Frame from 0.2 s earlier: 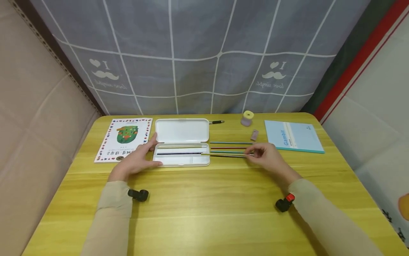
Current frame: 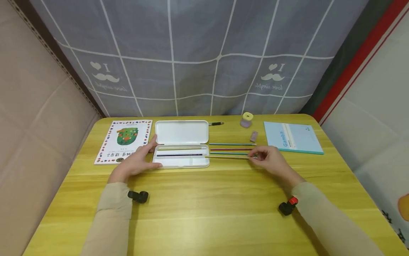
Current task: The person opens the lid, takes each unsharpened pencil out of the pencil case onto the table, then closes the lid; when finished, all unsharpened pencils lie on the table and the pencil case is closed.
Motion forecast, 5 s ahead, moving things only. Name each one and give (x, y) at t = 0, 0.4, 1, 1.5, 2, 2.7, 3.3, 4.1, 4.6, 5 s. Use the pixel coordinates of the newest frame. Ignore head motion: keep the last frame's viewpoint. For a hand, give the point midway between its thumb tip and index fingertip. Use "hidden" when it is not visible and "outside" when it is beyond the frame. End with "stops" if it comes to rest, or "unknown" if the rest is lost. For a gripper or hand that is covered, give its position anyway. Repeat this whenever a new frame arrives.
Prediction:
right hand: (250, 158) (254, 163) (253, 165) (251, 162) (227, 147) (200, 150) stops

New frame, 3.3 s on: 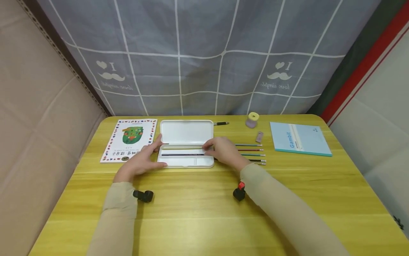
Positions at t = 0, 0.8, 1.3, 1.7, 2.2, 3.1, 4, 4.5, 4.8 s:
dark blue pencil: (186, 154) (187, 153) (187, 151) (189, 149) (207, 147) (237, 161) (242, 167) stops
right hand: (203, 152) (201, 153) (201, 153) (203, 151) (224, 150) (252, 164) (257, 169) (256, 168) (252, 163)

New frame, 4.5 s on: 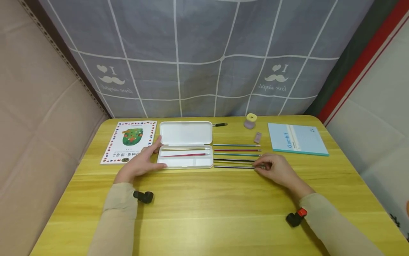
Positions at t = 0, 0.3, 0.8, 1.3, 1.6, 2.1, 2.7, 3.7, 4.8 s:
red pencil: (185, 155) (185, 155) (185, 155) (185, 155) (185, 155) (185, 155) (186, 154) (203, 152) (241, 169)
right hand: (254, 168) (250, 163) (234, 151) (213, 151) (208, 149) (201, 153) (201, 153) (220, 153) (258, 171)

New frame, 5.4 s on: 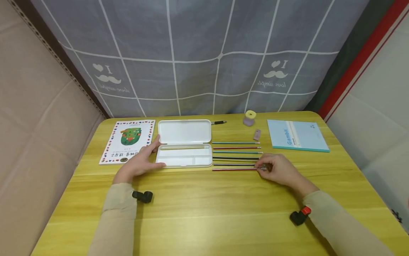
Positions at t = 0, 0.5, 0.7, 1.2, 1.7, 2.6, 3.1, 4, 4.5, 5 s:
yellow pencil: (184, 149) (184, 149) (184, 149) (184, 149) (184, 149) (183, 154) (184, 152) (196, 151) (213, 152) (231, 163)
right hand: (257, 171) (256, 171) (254, 166) (239, 153) (211, 152) (198, 152) (197, 152) (212, 152) (232, 154) (250, 164)

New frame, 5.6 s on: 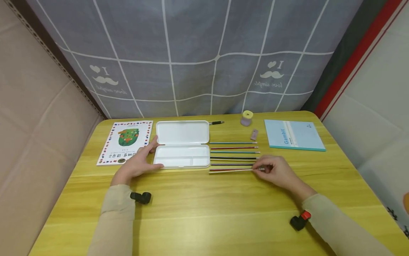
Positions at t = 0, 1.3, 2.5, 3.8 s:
white pencil case: (182, 144) (182, 144) (182, 144) (181, 155)
right hand: (254, 171) (253, 169) (209, 143) (207, 163)

